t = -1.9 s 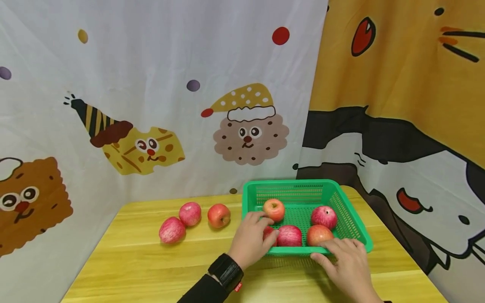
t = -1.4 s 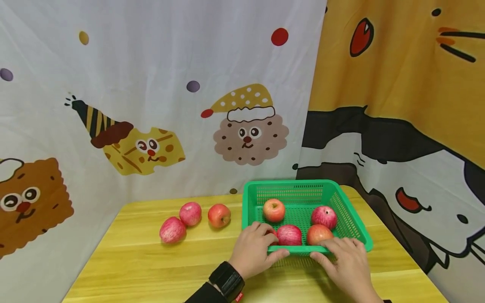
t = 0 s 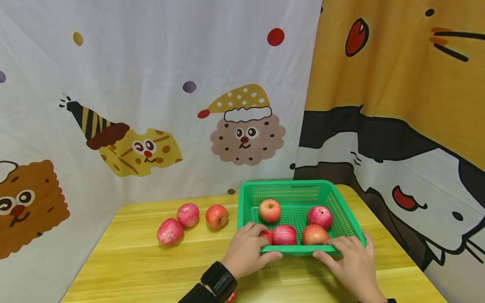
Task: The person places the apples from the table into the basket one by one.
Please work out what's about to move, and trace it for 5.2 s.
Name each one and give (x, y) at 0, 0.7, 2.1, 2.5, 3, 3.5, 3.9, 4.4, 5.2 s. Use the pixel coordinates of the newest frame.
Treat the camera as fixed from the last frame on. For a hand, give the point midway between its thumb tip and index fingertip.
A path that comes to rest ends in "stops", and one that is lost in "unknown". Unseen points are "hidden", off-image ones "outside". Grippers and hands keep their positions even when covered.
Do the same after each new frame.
red-orange apple: (217, 216) (217, 216) (222, 213) (226, 199) (262, 213) (263, 211) (263, 211) (267, 217) (265, 213)
left hand: (276, 256) (244, 208) (231, 212) (231, 195) (270, 210) (270, 212) (270, 220) stops

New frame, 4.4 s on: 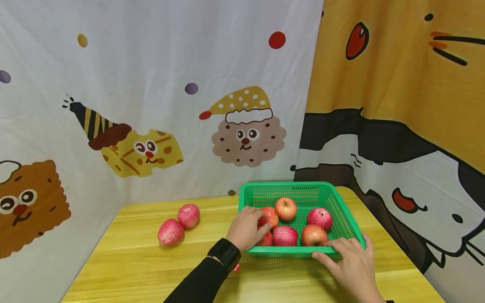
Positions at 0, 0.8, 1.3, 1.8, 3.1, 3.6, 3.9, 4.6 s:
pink streaked apple: (171, 232) (171, 232) (171, 232) (171, 232) (205, 217) (262, 223) (263, 217) (298, 225)
left hand: (269, 223) (268, 223) (241, 213) (217, 227) (209, 213) (266, 220) (267, 214) (272, 224)

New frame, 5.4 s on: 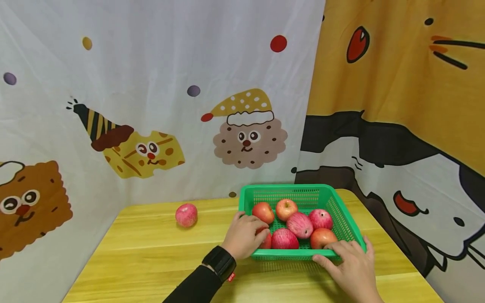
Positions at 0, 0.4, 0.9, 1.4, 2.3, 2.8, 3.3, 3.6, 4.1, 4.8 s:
small pink apple: (186, 215) (186, 215) (186, 215) (186, 215) (206, 221) (253, 211) (263, 215) (262, 215) (264, 221) (260, 223)
left hand: (270, 231) (269, 231) (264, 226) (255, 222) (216, 220) (262, 210) (268, 220) (266, 218) (263, 227) (264, 225)

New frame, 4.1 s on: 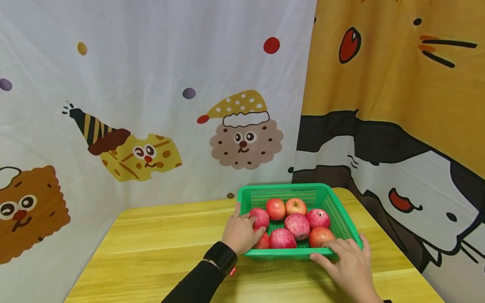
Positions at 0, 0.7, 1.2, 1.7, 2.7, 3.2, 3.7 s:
green plastic basket: (297, 221) (297, 221) (296, 222) (292, 223) (274, 225) (271, 226) (268, 227)
left hand: (261, 226) (261, 225) (260, 226) (256, 228) (239, 229) (234, 228) (233, 229)
right hand: (320, 254) (320, 255) (319, 255) (316, 256) (309, 254) (306, 256) (305, 258)

